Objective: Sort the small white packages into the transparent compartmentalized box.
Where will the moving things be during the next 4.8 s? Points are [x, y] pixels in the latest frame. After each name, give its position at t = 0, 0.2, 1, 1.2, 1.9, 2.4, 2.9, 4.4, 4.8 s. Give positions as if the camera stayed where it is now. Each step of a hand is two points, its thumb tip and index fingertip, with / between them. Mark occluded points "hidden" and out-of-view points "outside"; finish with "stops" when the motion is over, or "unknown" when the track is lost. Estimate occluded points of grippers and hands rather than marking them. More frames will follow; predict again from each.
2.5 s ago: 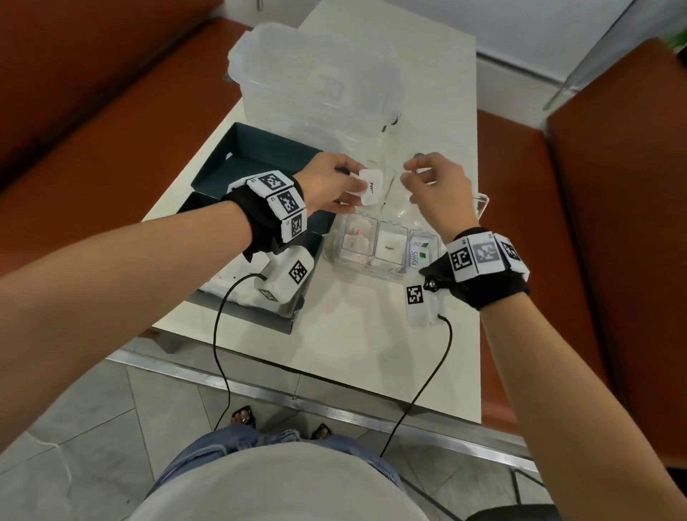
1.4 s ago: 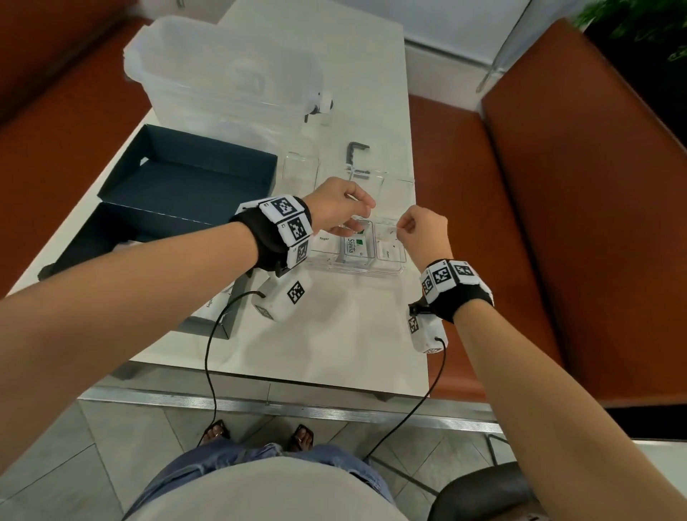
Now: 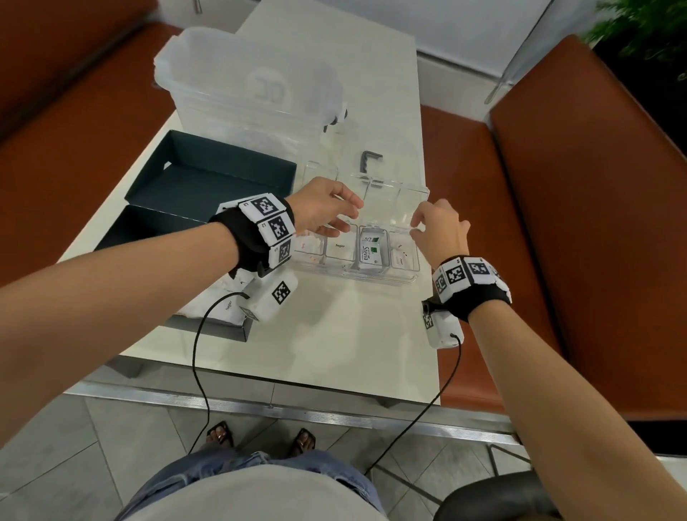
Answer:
stack of white packets with red print: hidden hidden hidden hidden hidden [156, 283] [198, 209] [327, 192] [312, 186]
left hand: [354, 210]/[361, 207] [337, 192]/[345, 189] [140, 228]/[135, 195] [116, 231]/[139, 191] [125, 240]/[145, 200] [124, 240]/[142, 198] [119, 175]/[127, 173] [336, 200]/[336, 194] [325, 197]/[323, 186]
right hand: [416, 228]/[414, 223] [389, 173]/[386, 169] [199, 292]/[180, 263] [193, 308]/[175, 279] [182, 307]/[182, 290] [166, 285]/[169, 271] [198, 207]/[196, 206] [354, 206]/[354, 197] [337, 203]/[344, 196]

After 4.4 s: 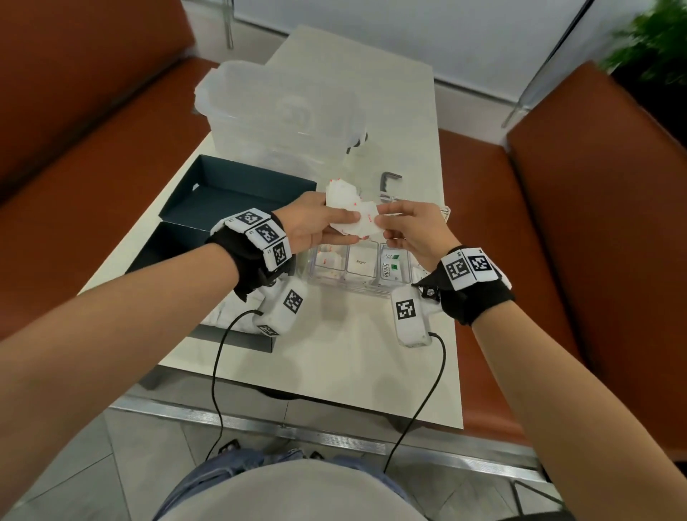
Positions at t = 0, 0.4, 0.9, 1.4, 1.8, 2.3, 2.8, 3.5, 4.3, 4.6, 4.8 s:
stack of white packets with red print: [351, 209] [336, 203] [332, 201] [294, 187] [290, 190] [306, 198] [325, 200] [327, 201] [308, 203] [294, 195] [297, 197]
white packet with red print: hidden hidden hidden [332, 231] [326, 253] [325, 256] [325, 256] [325, 256] [325, 256] hidden hidden
white packet with red print: hidden hidden hidden hidden hidden hidden hidden [334, 204] [333, 200] [333, 241] [328, 253]
left hand: [360, 217]/[360, 212] [350, 214]/[347, 203] [346, 216]/[347, 207] [312, 202]/[312, 197] [308, 203]/[307, 198] [305, 209]/[317, 209] [327, 205]/[336, 205] [326, 193]/[341, 205] [316, 191]/[328, 213] [299, 186]/[312, 205] [302, 188]/[316, 206]
right hand: [376, 222]/[377, 215] [360, 220]/[367, 213] [352, 204]/[349, 200] [341, 226]/[340, 222] [334, 243]/[336, 244] [346, 209]/[338, 208] [348, 203]/[349, 191] [350, 197]/[351, 198] [349, 192]/[349, 192] [343, 230]/[342, 230] [334, 240]/[331, 238]

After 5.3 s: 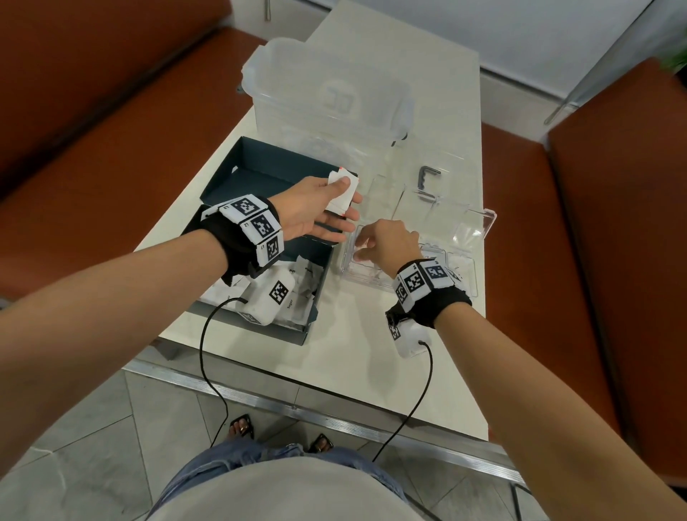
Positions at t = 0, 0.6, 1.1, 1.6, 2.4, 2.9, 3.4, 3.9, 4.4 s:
stack of white packets with red print: [342, 190] [359, 199] [379, 211] [382, 215] [364, 253] [365, 257] hidden hidden hidden
left hand: [348, 180]/[360, 201] [356, 200]/[370, 201] [377, 212]/[394, 220] [359, 200]/[364, 199] [349, 201]/[360, 200] [345, 200]/[356, 199] [247, 210]/[246, 201] [187, 238]/[192, 224] [187, 237]/[191, 225]
right hand: [357, 251]/[358, 245] [391, 191]/[383, 190] [388, 196]/[384, 187] [388, 206]/[389, 205] [366, 253]/[361, 241] [368, 245]/[365, 239] [277, 269]/[269, 255] [259, 313]/[225, 242] [222, 284]/[210, 267]

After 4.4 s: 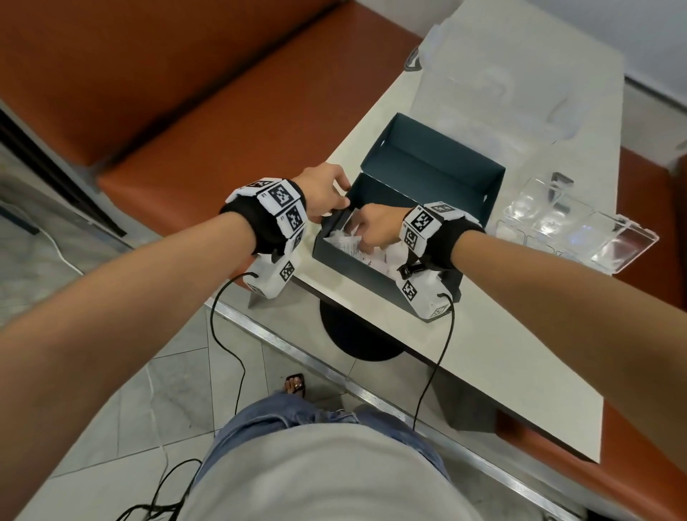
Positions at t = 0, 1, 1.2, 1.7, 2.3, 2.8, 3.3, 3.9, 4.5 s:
bunch of assorted white packets: [349, 241] [383, 213] [418, 196] [502, 187] [565, 224] [568, 227] [575, 218] [562, 218] [563, 225]
white packet with green logo: hidden hidden hidden hidden [613, 220] [622, 241] [610, 264] [573, 275] [577, 278]
left hand: [348, 199]/[349, 189] [351, 195]/[348, 186] [382, 147]/[378, 147] [526, 148]/[545, 169] [608, 204]/[601, 213] [604, 225]/[594, 220] [598, 225]/[595, 216] [588, 223]/[585, 215] [599, 213]/[592, 214]
right hand: [365, 249]/[350, 232] [385, 205]/[384, 202] [424, 185]/[421, 183] [516, 169]/[512, 163] [606, 217]/[614, 215] [619, 259]/[625, 248] [610, 259]/[613, 251] [564, 277]/[581, 269] [587, 283]/[571, 275]

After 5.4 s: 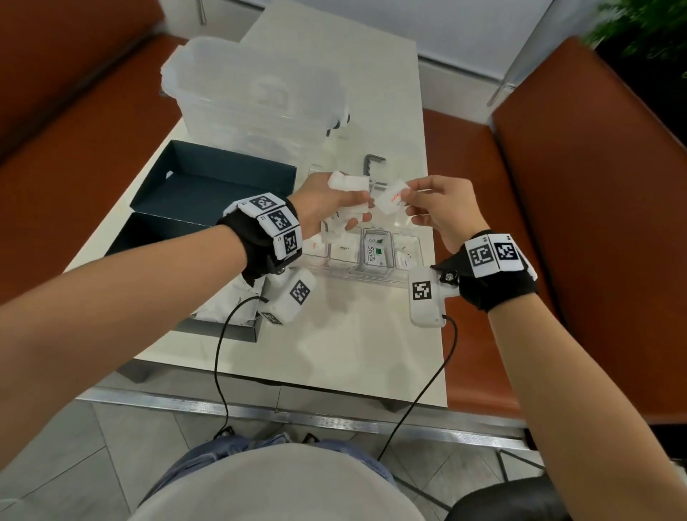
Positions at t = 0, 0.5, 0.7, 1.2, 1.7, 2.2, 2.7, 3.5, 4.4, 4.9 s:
bunch of assorted white packets: [346, 200] [292, 186] [284, 188] [283, 190] [296, 199] [265, 195] [260, 196] [292, 196] [313, 189] [309, 193]
white packet with red print: [391, 197] [324, 230] [311, 236] [305, 240] [310, 245] [310, 245] hidden hidden hidden hidden
white packet with red print: hidden hidden hidden hidden [315, 191] [313, 224] [310, 242] stops
white packet with black print: hidden hidden hidden hidden hidden hidden hidden hidden [366, 181] [417, 243]
left hand: [370, 197]/[366, 191] [314, 174]/[308, 167] [306, 175]/[299, 168] [303, 170]/[301, 172] [310, 185]/[315, 180] [281, 179]/[284, 176] [274, 174]/[277, 177] [287, 185]/[302, 179] [332, 192]/[324, 177] [330, 197]/[319, 182]
right hand: [404, 195]/[404, 191] [340, 221]/[333, 218] [326, 229]/[323, 228] [323, 229]/[321, 233] [320, 175]/[321, 167] [324, 206]/[321, 208] [319, 219]/[315, 220] [289, 199]/[305, 189] [372, 186]/[370, 187] [428, 243]/[429, 240]

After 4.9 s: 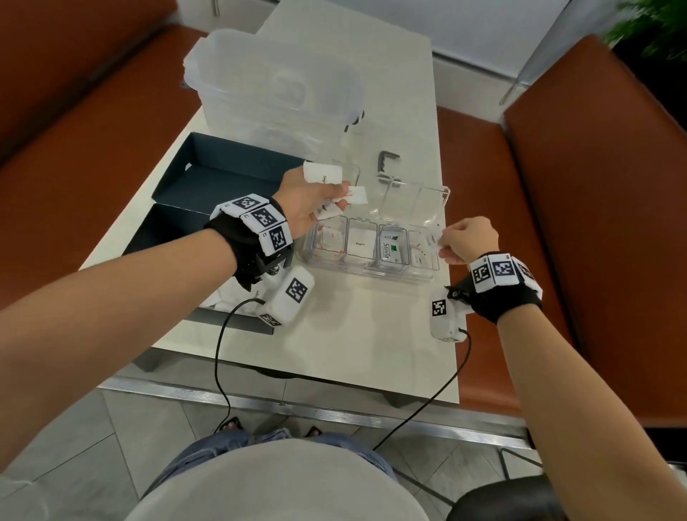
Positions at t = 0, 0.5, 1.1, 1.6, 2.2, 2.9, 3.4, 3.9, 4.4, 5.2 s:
bunch of assorted white packets: [330, 188] [358, 194] [350, 193] [339, 191] [348, 191] [387, 203] [317, 176] [289, 178] [298, 180] [359, 188]
white packet with black print: [434, 241] [433, 246] [422, 248] [420, 251] stops
white packet with red print: [356, 194] [385, 202] [377, 201] [366, 198] [375, 198] [430, 217] [353, 226] [330, 237] [324, 241] [331, 240]
left hand: [351, 192]/[340, 177] [377, 198]/[368, 183] [370, 197]/[360, 180] [358, 196]/[350, 182] [367, 194]/[359, 180] [408, 195]/[408, 197] [337, 162]/[336, 164] [309, 163]/[308, 165] [315, 166]/[315, 166] [362, 189]/[369, 179]
right hand: [444, 241]/[445, 238] [444, 249]/[449, 247] [436, 234]/[432, 233] [431, 238]/[421, 235] [431, 230]/[421, 227] [435, 214]/[432, 214] [363, 223]/[360, 223] [340, 227]/[341, 224] [333, 246]/[327, 240] [400, 181]/[394, 181]

